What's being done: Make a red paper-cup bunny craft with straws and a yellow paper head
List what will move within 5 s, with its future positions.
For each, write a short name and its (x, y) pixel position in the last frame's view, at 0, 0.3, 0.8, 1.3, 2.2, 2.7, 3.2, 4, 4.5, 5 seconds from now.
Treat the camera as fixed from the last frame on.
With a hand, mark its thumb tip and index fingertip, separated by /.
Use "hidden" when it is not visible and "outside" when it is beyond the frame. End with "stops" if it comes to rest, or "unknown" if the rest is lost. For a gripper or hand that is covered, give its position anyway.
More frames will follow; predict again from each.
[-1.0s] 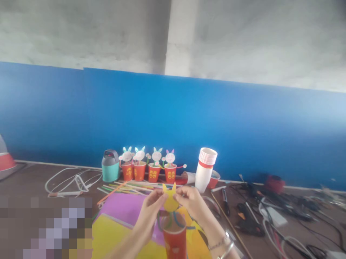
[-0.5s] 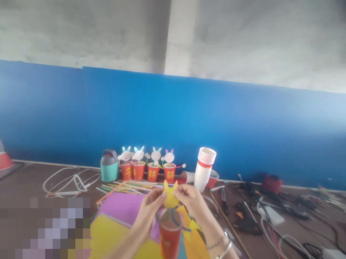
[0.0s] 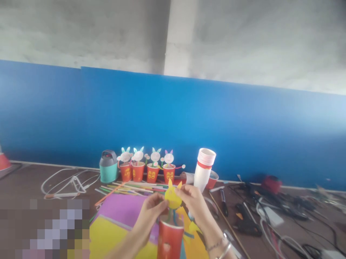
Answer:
red paper cup with straws and yellow bunny head: (171, 232) (172, 224) (164, 203) (157, 196) (158, 196) (160, 197) (168, 208) (168, 208) (165, 202) (169, 202)
left hand: (170, 199)/(167, 199) (175, 218)/(171, 191) (168, 199)/(163, 186) (160, 189)/(158, 185) (166, 194)/(162, 186) (167, 196)/(164, 187) (176, 215)/(173, 195) (176, 212)/(169, 185) (171, 204)/(159, 178) (159, 189)/(162, 184)
right hand: (173, 187)/(177, 196) (179, 183)/(181, 191) (176, 198)/(176, 205) (164, 223)/(163, 227) (159, 230)/(155, 232) unknown

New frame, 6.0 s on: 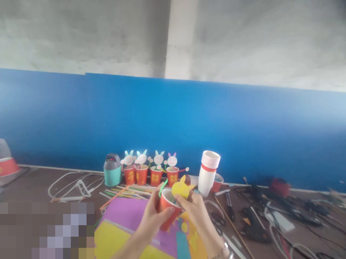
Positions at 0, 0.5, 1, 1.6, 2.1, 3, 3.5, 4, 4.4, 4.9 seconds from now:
red paper cup with straws and yellow bunny head: (170, 207) (171, 207) (169, 205) (164, 212) (164, 217) (168, 235) (167, 236) (165, 239) (162, 234) (167, 218)
black-handled scissors: (212, 223) (212, 223) (212, 223) (212, 223) (212, 223) (182, 207) (179, 209) (178, 208) (178, 201) (198, 203)
left hand: (174, 205)/(169, 186) (173, 206)/(167, 184) (160, 192)/(161, 183) (160, 190)/(161, 191) (159, 191)/(160, 193) (173, 201)/(175, 209) (173, 203)/(176, 209) (175, 205)/(176, 212) (172, 203)/(172, 211) (159, 192)/(158, 194)
right hand: (175, 192)/(175, 190) (176, 191)/(175, 190) (172, 203)/(170, 193) (183, 194)/(178, 194) unknown

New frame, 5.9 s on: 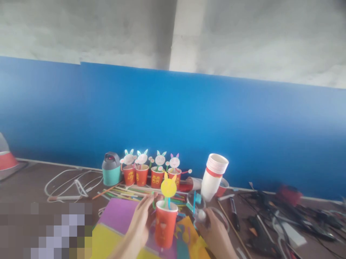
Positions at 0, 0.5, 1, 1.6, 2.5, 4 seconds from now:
red paper cup with straws and yellow bunny head: (166, 220) (167, 220) (170, 217) (164, 211) (170, 222) (166, 215)
left hand: (156, 194)/(156, 194) (157, 194)/(159, 195) (171, 207)/(162, 186) (170, 207)/(150, 183) (165, 203)/(171, 195) (170, 210)/(167, 198)
right hand: (199, 222)/(200, 215) (192, 225)/(191, 216) (175, 205)/(169, 197) (181, 202)/(178, 205) (183, 201)/(176, 200) (182, 199)/(179, 194)

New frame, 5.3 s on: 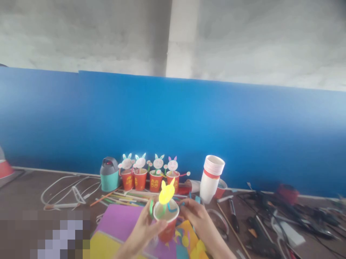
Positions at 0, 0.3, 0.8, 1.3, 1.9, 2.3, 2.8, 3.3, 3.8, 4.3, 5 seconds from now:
red paper cup with straws and yellow bunny head: (167, 217) (165, 218) (163, 215) (166, 214) (170, 234) (173, 225) (170, 218) (171, 221) (165, 215) (164, 215) (171, 214)
left hand: (166, 218)/(164, 199) (169, 211)/(166, 206) (162, 206)/(161, 201) (174, 230)/(172, 214) (169, 234)/(174, 217) (155, 207)/(158, 186) (171, 224)/(162, 190) unknown
right hand: (179, 204)/(176, 208) (175, 207)/(174, 212) (178, 203)/(177, 212) (177, 202)/(175, 211) (176, 217)/(175, 222) (182, 206)/(181, 210) (181, 206)/(177, 206) (176, 222)/(178, 228) (173, 214)/(170, 204) (169, 223)/(168, 204) unknown

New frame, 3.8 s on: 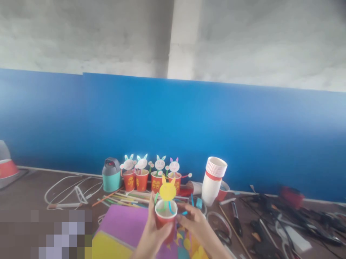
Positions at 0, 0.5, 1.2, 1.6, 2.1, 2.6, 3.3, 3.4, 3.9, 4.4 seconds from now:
red paper cup with straws and yellow bunny head: (167, 217) (166, 217) (173, 215) (171, 215) (171, 215) (168, 232) (175, 245) (178, 240) stops
left hand: (171, 218)/(152, 192) (170, 215)/(162, 192) (162, 202)/(165, 199) (170, 212)/(168, 194) (164, 206)/(162, 194) (151, 197)/(148, 192) (162, 217)/(155, 204) (162, 219)/(155, 205) (170, 234)/(171, 218) (176, 243)/(178, 236)
right hand: (175, 216)/(172, 205) (171, 225)/(170, 206) unknown

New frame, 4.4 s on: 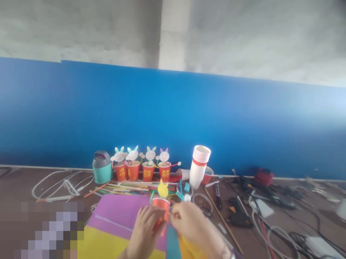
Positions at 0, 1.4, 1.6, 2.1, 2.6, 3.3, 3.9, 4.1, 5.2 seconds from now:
thin white tape roll: (202, 204) (185, 178) (169, 189) (165, 190) (162, 194) (189, 185) (205, 201) stops
left hand: (164, 220)/(166, 214) (157, 215)/(158, 202) (158, 216)/(155, 196) (157, 213)/(160, 205) (153, 208)/(156, 213) (151, 195)/(150, 199) (165, 195)/(169, 199) (167, 196)/(170, 195) (165, 196)/(169, 190)
right hand: (178, 215)/(176, 225) (189, 185)/(184, 186) (171, 199)/(166, 199) (168, 202)/(160, 203) (166, 205)/(159, 208) (193, 189)/(190, 191) (174, 194)/(174, 199) (175, 194)/(175, 201) (171, 203)/(165, 207)

